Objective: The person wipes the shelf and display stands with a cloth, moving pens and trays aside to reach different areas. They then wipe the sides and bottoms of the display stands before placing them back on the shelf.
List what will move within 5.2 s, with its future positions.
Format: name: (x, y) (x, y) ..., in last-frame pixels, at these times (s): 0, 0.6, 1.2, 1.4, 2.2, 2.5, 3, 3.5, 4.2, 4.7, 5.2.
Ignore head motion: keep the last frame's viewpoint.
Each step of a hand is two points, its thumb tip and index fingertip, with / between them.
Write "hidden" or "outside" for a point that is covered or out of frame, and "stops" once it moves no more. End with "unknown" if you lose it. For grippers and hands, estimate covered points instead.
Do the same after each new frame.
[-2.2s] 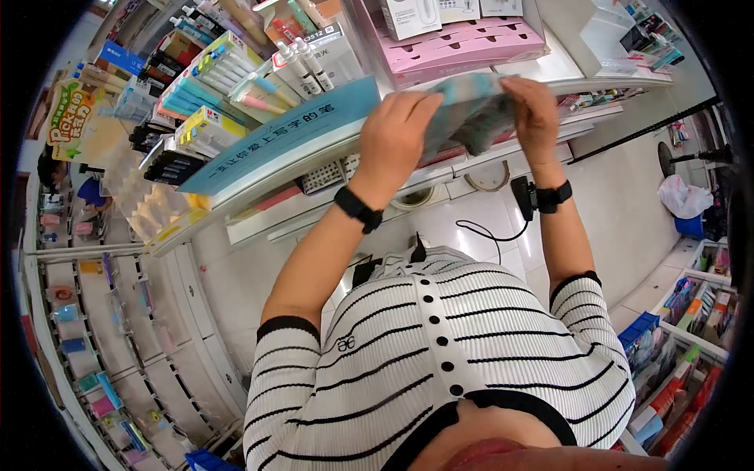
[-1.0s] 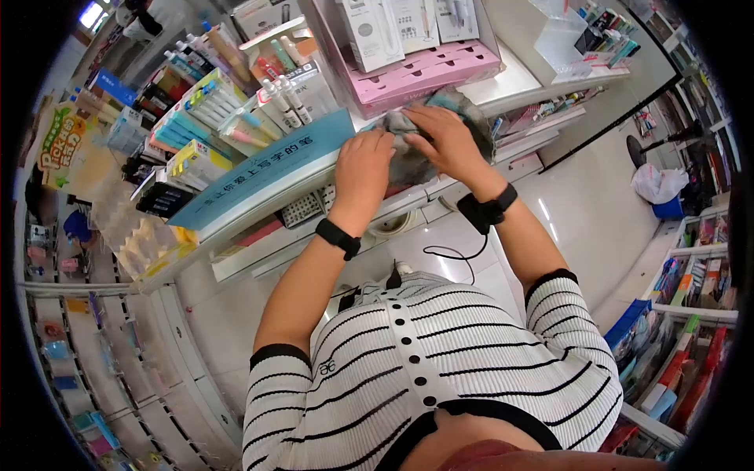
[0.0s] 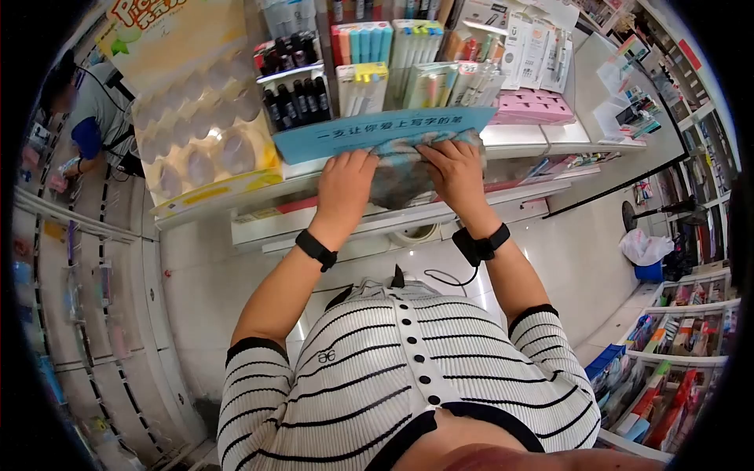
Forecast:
blue and gray striped cloth: (403, 168) (354, 174) (422, 162) (430, 161) (418, 167) (410, 176) (405, 211) (387, 206) (387, 202) (374, 185) (381, 180)
left hand: (363, 175)/(375, 160) (336, 185)/(336, 165) (382, 173)/(391, 154) (383, 181)/(388, 164) (346, 187)/(341, 186) (347, 187)/(353, 183) (325, 204)/(340, 200) (301, 204)/(311, 194) (309, 201)/(314, 189) (290, 183)/(297, 183) (286, 177)/(293, 175)
right hand: (433, 166)/(423, 149) (375, 178)/(362, 157) (466, 165)/(462, 143) (488, 164)/(496, 137) (494, 151)/(499, 150) (498, 158)/(480, 158) (484, 174)/(477, 168) (477, 157)/(465, 155) (464, 167)/(457, 165) (453, 155)/(459, 161) (456, 151)/(456, 155)

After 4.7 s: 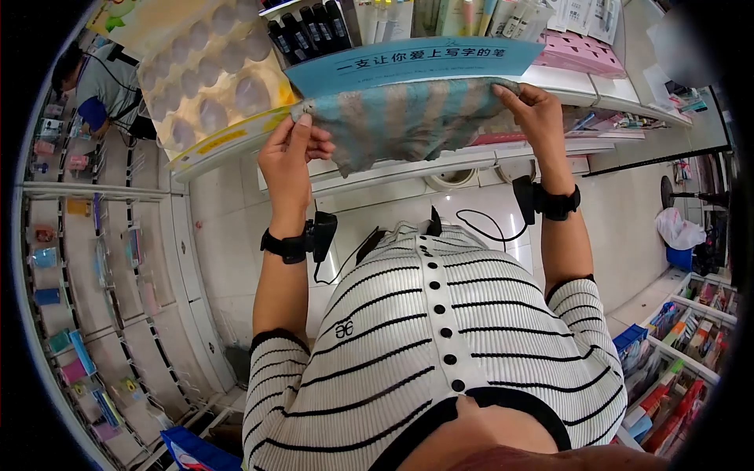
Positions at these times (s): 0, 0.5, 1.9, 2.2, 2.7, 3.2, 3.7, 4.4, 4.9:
blue and gray striped cloth: (404, 120) (411, 114) (440, 106) (492, 103) (484, 106) (418, 112) (384, 112) (402, 109) (473, 98)
left hand: (306, 120)/(314, 120) (303, 114)/(311, 111) (408, 107)/(413, 91) (465, 99)/(473, 86) (455, 97)/(463, 89) (378, 111)/(382, 98) (347, 118)/(351, 101) (369, 114)/(361, 99) (442, 105)/(439, 87)
right hand: (495, 91)/(501, 99) (498, 87)/(498, 92) (472, 99)/(476, 86) (521, 95)/(525, 83) (517, 97)/(525, 82) (459, 102)/(473, 85) (417, 111)/(427, 86) (440, 106)/(441, 87) (505, 101)/(512, 86)

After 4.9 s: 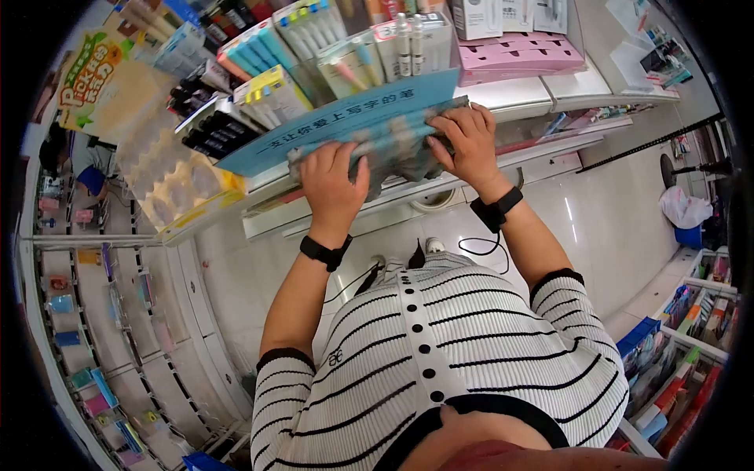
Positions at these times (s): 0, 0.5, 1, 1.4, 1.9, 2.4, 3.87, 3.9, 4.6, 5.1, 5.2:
blue and gray striped cloth: (392, 147) (474, 127) (483, 124) (452, 137) (358, 168) (303, 183) (339, 173) (330, 177) (349, 165) (467, 127) (469, 126)
left hand: (362, 161)/(354, 146) (442, 142)/(443, 118) (437, 131)/(447, 114) (403, 148)/(413, 131) (311, 182)/(318, 161) (288, 200)/(272, 175) (311, 188)/(305, 168) (302, 190)/(297, 172) (329, 174)/(327, 169) (440, 133)/(439, 129) (442, 133)/(441, 129)
right hand: (432, 139)/(434, 123) (508, 115)/(509, 104) (531, 93)/(523, 83) (494, 121)/(496, 100) (413, 149)/(403, 121) (334, 184)/(317, 157) (381, 157)/(374, 138) (368, 161)/(361, 143) (365, 163)/(361, 140) (486, 122)/(485, 101) (485, 124)/(484, 103)

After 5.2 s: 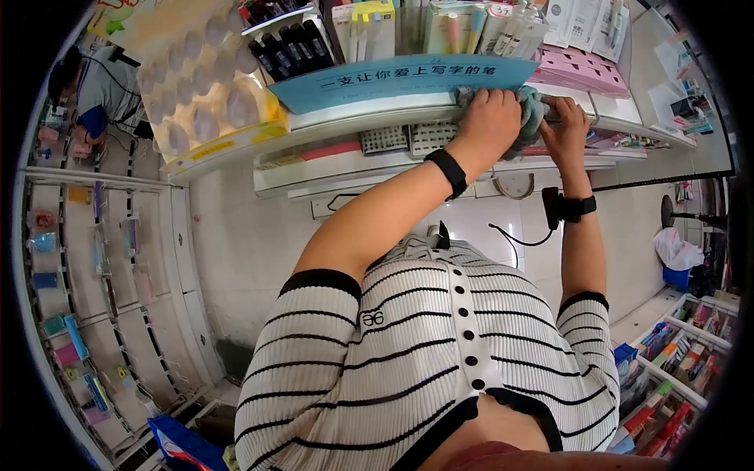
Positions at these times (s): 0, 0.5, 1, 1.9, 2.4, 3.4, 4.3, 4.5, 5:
blue and gray striped cloth: (528, 118) (482, 127) (400, 133) (404, 128) (512, 125) (553, 128) (507, 120) (523, 119) (512, 117)
left hand: (505, 117)/(505, 113) (441, 115)/(450, 106) (356, 125)/(364, 112) (361, 132)/(353, 114) (477, 131)/(478, 107) (531, 140)/(554, 112) (469, 128)/(487, 105) (484, 134)/(498, 108) (474, 128)/(486, 106)
right hand: (538, 120)/(543, 101) (529, 121)/(534, 100) (459, 119)/(459, 108) (449, 128)/(460, 105) (549, 125)/(561, 107) (556, 101)/(555, 92) (532, 119)/(538, 102) (557, 120)/(564, 98) (541, 119)/(543, 103)

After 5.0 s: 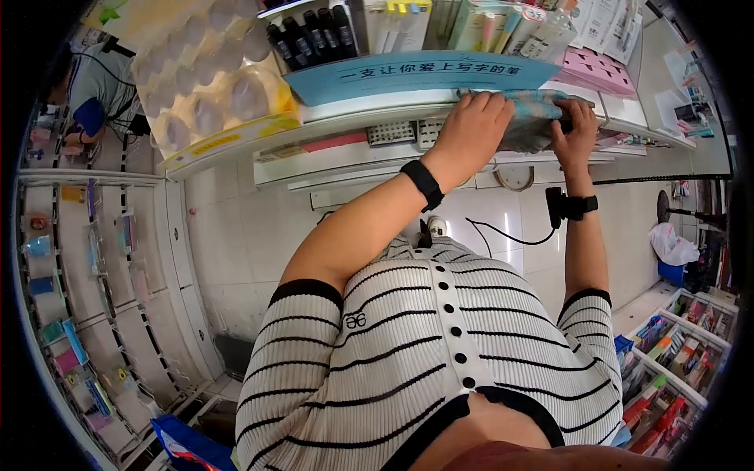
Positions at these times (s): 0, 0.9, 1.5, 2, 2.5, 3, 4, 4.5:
blue and gray striped cloth: (530, 117) (377, 124) (393, 125) (390, 119) (388, 113) (389, 114) (438, 103) (420, 113)
left hand: (494, 127)/(507, 106) (347, 131)/(345, 114) (332, 130)/(345, 114) (330, 101)/(332, 94) (310, 85)/(319, 76) (312, 87)/(324, 79) (361, 73)/(373, 66) (348, 92)/(358, 82)
right hand: (556, 119)/(559, 104) (407, 128)/(402, 98) (461, 116)/(443, 102) (453, 91)/(436, 79) (454, 80)/(436, 66) (460, 83)/(441, 71) (509, 80)/(494, 63) (490, 96)/(471, 82)

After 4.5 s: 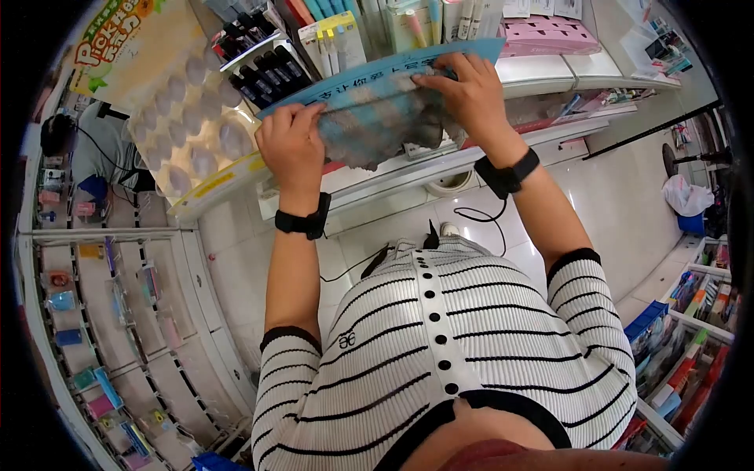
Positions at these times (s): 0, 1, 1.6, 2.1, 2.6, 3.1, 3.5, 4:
blue and gray striped cloth: (381, 119) (411, 132) (378, 124) (383, 119) (388, 127) (398, 141) (398, 144) (385, 114)
left hand: (314, 117)/(319, 106) (320, 144)/(330, 134) (320, 162)/(324, 151) (335, 163)/(319, 161) (364, 186)/(359, 187) (358, 193)/(359, 194) (356, 197)/(357, 192) (341, 157)/(332, 149)
right hand: (442, 86)/(420, 78) (478, 106)/(460, 91) (463, 105)/(445, 81) (469, 120)/(486, 110) (461, 152)/(459, 138) (479, 147)/(478, 149) (475, 166)/(477, 144) (461, 129)/(463, 116)

